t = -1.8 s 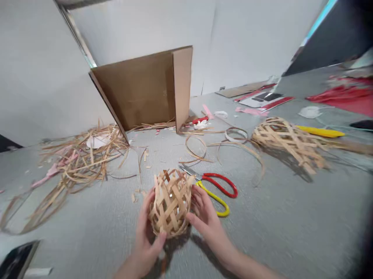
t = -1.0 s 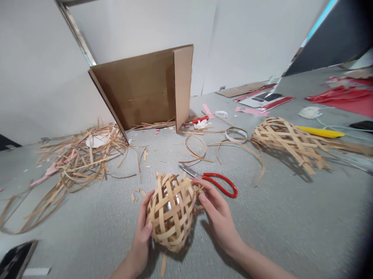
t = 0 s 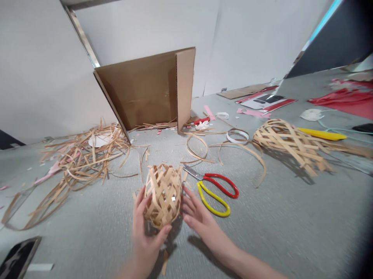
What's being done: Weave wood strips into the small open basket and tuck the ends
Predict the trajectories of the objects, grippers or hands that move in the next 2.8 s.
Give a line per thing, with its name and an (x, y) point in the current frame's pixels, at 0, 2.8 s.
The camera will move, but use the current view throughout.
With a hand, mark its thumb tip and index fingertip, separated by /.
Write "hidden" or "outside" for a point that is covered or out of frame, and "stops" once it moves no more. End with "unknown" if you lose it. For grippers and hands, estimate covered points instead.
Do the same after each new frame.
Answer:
left hand: (164, 222)/(149, 197) (133, 146)/(136, 137)

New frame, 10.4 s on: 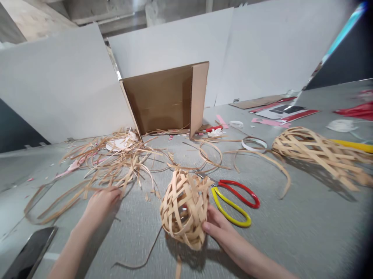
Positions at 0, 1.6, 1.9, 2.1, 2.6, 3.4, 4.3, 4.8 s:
small open woven basket: (185, 208) (187, 202) (185, 207) (183, 225) (198, 210) (204, 211) stops
long flat wood strip: hidden hidden hidden (80, 179) (155, 189) (161, 183) (175, 182) (180, 183)
left hand: (118, 194)/(122, 198) (124, 187)/(122, 189) unknown
right hand: (201, 221)/(185, 198) (194, 221)/(193, 187) (195, 221)/(191, 188) (198, 217)/(187, 196) (203, 204)/(204, 175) (215, 162)/(208, 166) (221, 179)/(219, 184) (214, 179)/(212, 180)

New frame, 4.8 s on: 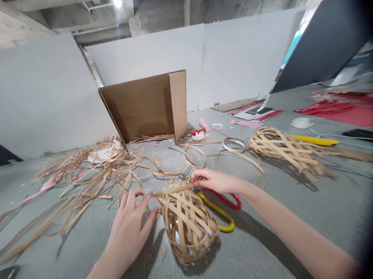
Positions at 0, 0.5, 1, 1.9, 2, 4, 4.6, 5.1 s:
small open woven basket: (188, 222) (186, 219) (156, 211) (151, 225) (150, 224) (144, 232) (148, 233) (156, 227)
long flat wood strip: (163, 193) (168, 196) (151, 210) (145, 256) (144, 257) (135, 195) (147, 221) (158, 199)
left hand: (154, 207)/(153, 196) (158, 217)/(155, 193) (152, 209)/(132, 180) (148, 260)/(128, 187) (148, 263)/(124, 188) unknown
right hand: (196, 185)/(194, 187) (186, 185)/(188, 186) (174, 194)/(176, 198) (165, 220)/(169, 188) (166, 224)/(171, 183) (169, 234)/(166, 223) (164, 207)/(171, 201) (172, 196)/(175, 199)

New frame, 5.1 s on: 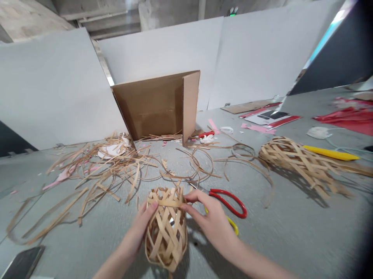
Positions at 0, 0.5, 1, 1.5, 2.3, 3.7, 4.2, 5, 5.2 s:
small open woven basket: (166, 229) (165, 233) (165, 237) (166, 237) (158, 228) (156, 229) (153, 228) (170, 234) (166, 235)
long flat wood strip: (168, 203) (170, 204) (167, 201) (167, 205) (160, 214) (158, 193) (156, 192) (175, 204) (178, 160)
left hand: (159, 200)/(162, 192) (158, 199)/(169, 203) (159, 199)/(172, 211) (157, 205)/(170, 211) (154, 214)/(148, 181) (165, 275)/(133, 191) (161, 274)/(128, 189) (180, 256)/(144, 184) (176, 252)/(141, 181)
right hand: (182, 202)/(185, 205) (185, 205)/(183, 211) (187, 211)/(177, 204) (193, 212)/(181, 214) (187, 212)/(183, 217) (191, 221)/(185, 230) (194, 229)/(184, 236) (207, 182)/(205, 187) (213, 166)/(212, 168)

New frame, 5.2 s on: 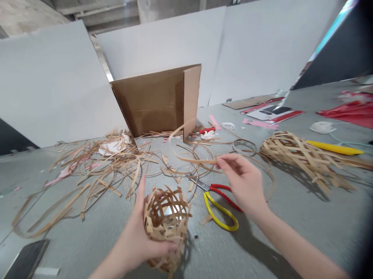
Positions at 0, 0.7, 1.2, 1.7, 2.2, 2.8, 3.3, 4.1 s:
small open woven basket: (167, 228) (167, 242) (167, 243) (168, 249) (167, 249) (168, 250) (169, 250) (170, 247)
long flat wood strip: (178, 155) (186, 168) stops
left hand: (176, 244)/(141, 177) (156, 249)/(156, 180) (165, 219)/(173, 205) (160, 224)/(168, 225) (165, 225)/(170, 220) (170, 229)/(174, 232) (174, 229)/(166, 239) (174, 222)/(168, 235)
right hand: (213, 161)/(213, 163) (183, 226)/(177, 212) (177, 223)/(179, 226) (177, 223)/(175, 226) (175, 223)/(175, 227) (176, 223)/(174, 224) (177, 225)/(171, 228) (173, 228)/(172, 231)

